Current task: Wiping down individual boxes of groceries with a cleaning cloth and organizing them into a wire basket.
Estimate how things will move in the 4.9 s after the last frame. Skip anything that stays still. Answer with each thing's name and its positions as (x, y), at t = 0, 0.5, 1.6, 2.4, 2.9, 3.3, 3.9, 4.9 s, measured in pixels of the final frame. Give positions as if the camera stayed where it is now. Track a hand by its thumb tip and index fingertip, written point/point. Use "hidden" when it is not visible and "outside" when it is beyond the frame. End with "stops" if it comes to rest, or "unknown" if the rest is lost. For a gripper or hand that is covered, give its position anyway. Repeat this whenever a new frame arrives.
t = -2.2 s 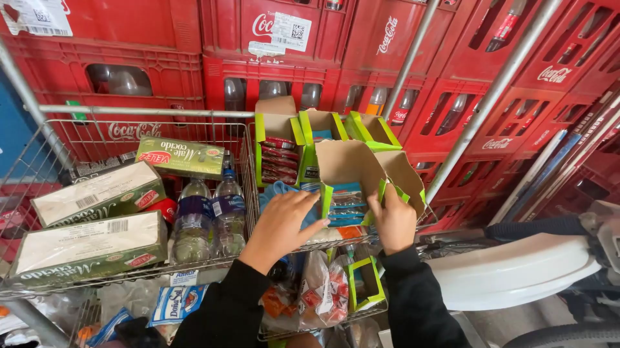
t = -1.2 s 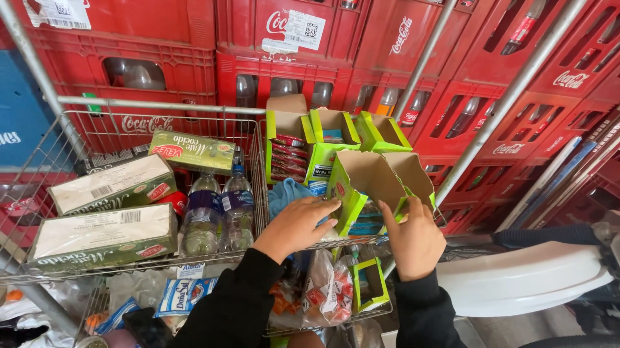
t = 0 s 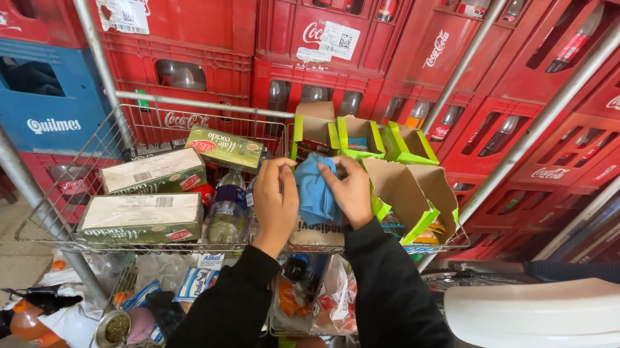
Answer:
blue cleaning cloth: (315, 189) (323, 177) (282, 192) (294, 187) (294, 179) (292, 186) (296, 192) (321, 184)
left hand: (281, 166)/(294, 165) (310, 180)/(309, 162) (267, 148)/(268, 164) (277, 153)/(288, 167) (276, 149)/(288, 159) (286, 157)/(292, 156) (286, 156)/(286, 150) (224, 188)/(218, 179)
right hand: (319, 166)/(327, 164) (338, 152)/(338, 154) (308, 186)/(302, 182) (314, 179)/(318, 165) (265, 227)/(266, 204) (315, 187)/(308, 179) (310, 182)/(313, 171) (343, 169)/(343, 173)

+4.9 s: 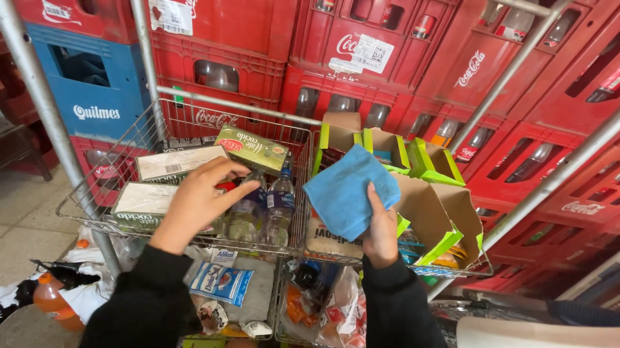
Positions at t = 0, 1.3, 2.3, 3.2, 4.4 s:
blue cleaning cloth: (351, 191) (355, 191) (343, 193) (364, 188) (325, 178)
green Mate cocido tea box: (150, 208) (190, 153) (294, 183) (291, 194) (281, 196)
left hand: (254, 186)/(249, 177) (190, 160)/(196, 168) (314, 219)/(274, 181) (280, 223)/(256, 191) (277, 224)/(260, 196)
right hand: (370, 180)/(368, 184) (375, 180)/(373, 185) (326, 211)/(347, 174) (386, 181)/(384, 175) (319, 197)/(320, 172)

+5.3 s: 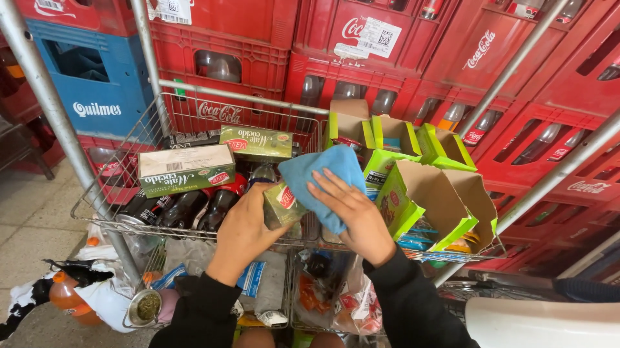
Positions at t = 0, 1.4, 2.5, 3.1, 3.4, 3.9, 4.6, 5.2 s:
blue cleaning cloth: (325, 181) (334, 174) (354, 190) (336, 180) (303, 202) (342, 172) (304, 203) (336, 179)
green Mate cocido tea box: (291, 201) (295, 198) (304, 193) (293, 202) (266, 225) (298, 199) (266, 224) (293, 202)
left hand: (292, 222)/(274, 192) (290, 222)/(273, 191) (301, 233)/(273, 176) (296, 225)/(276, 188) (280, 218)/(269, 206) (295, 224)/(276, 187) (287, 225)/(269, 202) (293, 227)/(276, 187)
right hand: (336, 210)/(309, 188) (345, 199)/(320, 173) (337, 176)/(338, 178) (316, 205)/(316, 174) (291, 245)/(272, 209) (347, 198)/(335, 167) (306, 235)/(279, 214) (335, 209)/(326, 174)

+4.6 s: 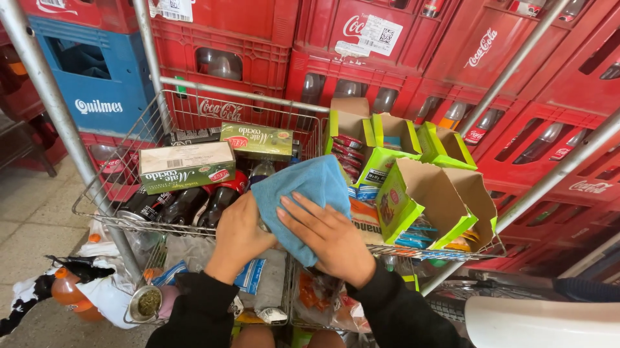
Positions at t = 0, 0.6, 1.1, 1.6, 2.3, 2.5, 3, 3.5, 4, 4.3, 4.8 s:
blue cleaning cloth: (303, 201) (336, 177) (296, 212) (358, 203) (346, 209) (349, 207) (373, 195) (334, 175) (307, 201) (338, 179) (326, 192)
green Mate cocido tea box: (265, 222) (292, 201) (332, 173) (303, 191) (299, 191) (298, 191) (303, 192) (292, 202) (263, 219) (290, 204) (275, 209)
left hand: (287, 223)/(269, 200) (293, 225)/(275, 185) (287, 220)/(280, 186) (291, 222)/(278, 182) (299, 226)/(270, 173) (297, 222)/(258, 171) (289, 227)/(266, 177) (296, 229)/(274, 175) (291, 229)/(265, 169) stops
right hand: (305, 233)/(278, 212) (335, 208)/(325, 172) (288, 254)/(278, 227) (360, 159)/(364, 178) (331, 187)/(348, 203) (334, 186)/(348, 202) (392, 165)/(384, 169) (331, 198)/(314, 165) (293, 238)/(272, 220) (326, 206)/(314, 182) (298, 215)/(292, 188)

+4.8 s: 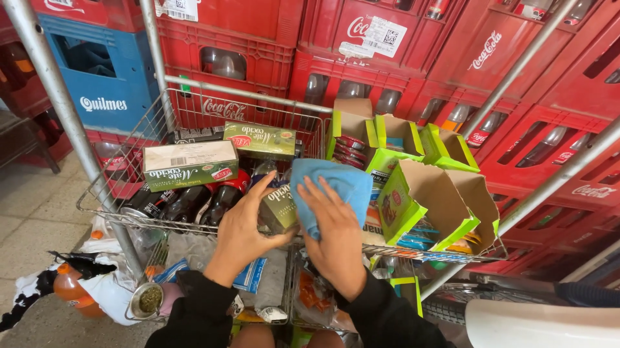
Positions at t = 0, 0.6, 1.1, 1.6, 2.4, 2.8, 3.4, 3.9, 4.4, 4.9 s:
blue cleaning cloth: (332, 191) (336, 183) (334, 190) (335, 198) (342, 209) (343, 207) (348, 208) (381, 198) (356, 175) (347, 182)
green Mate cocido tea box: (281, 208) (289, 205) (283, 208) (296, 195) (305, 189) (307, 189) (314, 188) (314, 194) (312, 200) (304, 205)
left hand: (295, 231)/(273, 170) (295, 228)/(266, 165) (294, 230)/(265, 166) (295, 226)/(263, 164) (275, 227)/(305, 194) (276, 226)/(308, 209) (307, 236)/(279, 171) (299, 236)/(289, 187) stops
right hand: (304, 214)/(298, 187) (338, 207)/(314, 191) (314, 209)/(302, 184) (349, 195)/(331, 197) (325, 162)/(329, 173) (322, 161)/(330, 175) (349, 163)/(350, 176) (405, 167)/(433, 167) (348, 174)/(361, 163) (326, 198)/(325, 170)

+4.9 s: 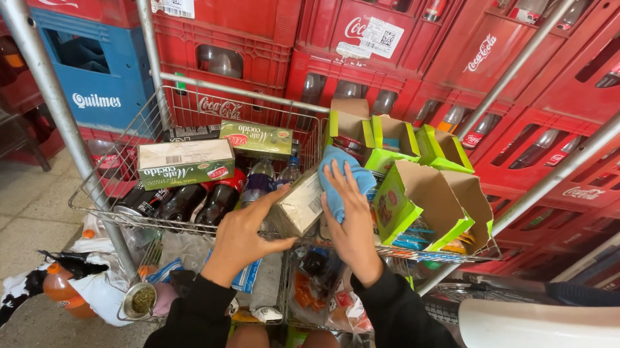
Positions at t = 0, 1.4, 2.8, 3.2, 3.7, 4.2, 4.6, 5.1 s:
blue cleaning cloth: (344, 182) (342, 183) (321, 209) (357, 215) (348, 220) (331, 226) (356, 209) (351, 219)
green Mate cocido tea box: (300, 205) (295, 208) (282, 213) (312, 186) (322, 189) (300, 207) (294, 198) (291, 199)
left hand: (295, 239)/(288, 191) (293, 241)/(284, 193) (292, 242)/(280, 197) (288, 233)/(283, 186) (301, 247)/(299, 188) (285, 230)/(282, 175) (283, 225)/(274, 183) (287, 220)/(272, 194)
right hand: (323, 197)/(322, 169) (327, 212)/(316, 171) (311, 246)/(287, 206) (366, 193)/(359, 184) (354, 176)/(349, 173) (305, 234)/(316, 179) (343, 205)/(360, 159) (342, 224)/(350, 221)

